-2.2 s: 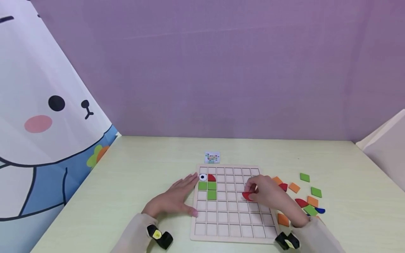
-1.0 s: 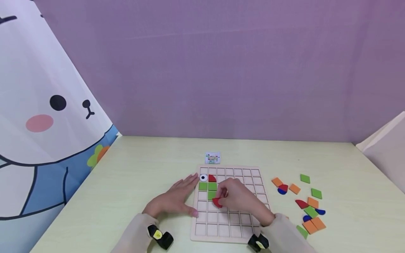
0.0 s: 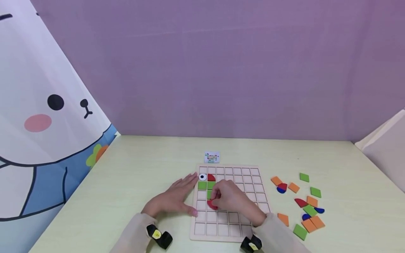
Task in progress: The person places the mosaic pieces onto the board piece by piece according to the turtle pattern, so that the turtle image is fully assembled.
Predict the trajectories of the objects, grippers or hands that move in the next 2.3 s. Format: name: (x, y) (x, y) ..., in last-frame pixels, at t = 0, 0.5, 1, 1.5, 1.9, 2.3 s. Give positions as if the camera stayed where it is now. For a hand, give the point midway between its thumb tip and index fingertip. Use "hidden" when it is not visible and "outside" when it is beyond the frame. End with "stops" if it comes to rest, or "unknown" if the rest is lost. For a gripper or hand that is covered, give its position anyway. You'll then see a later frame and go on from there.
right hand: (210, 204) (209, 206) (209, 207) (210, 207) (217, 201) unknown

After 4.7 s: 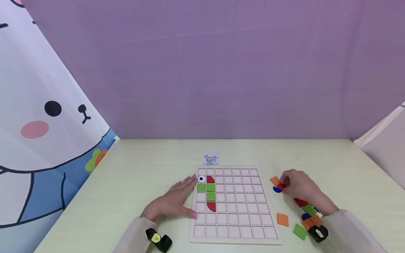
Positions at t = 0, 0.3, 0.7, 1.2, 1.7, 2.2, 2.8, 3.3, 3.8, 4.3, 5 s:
red quarter-circle tile: (281, 186) (282, 188) (282, 188) (273, 184) (260, 183) (244, 183) (231, 182) (225, 184) (221, 186) stops
right hand: (281, 189) (280, 191) (280, 191) (272, 186) (259, 183) (243, 184) (230, 182) (224, 183) (220, 185) stops

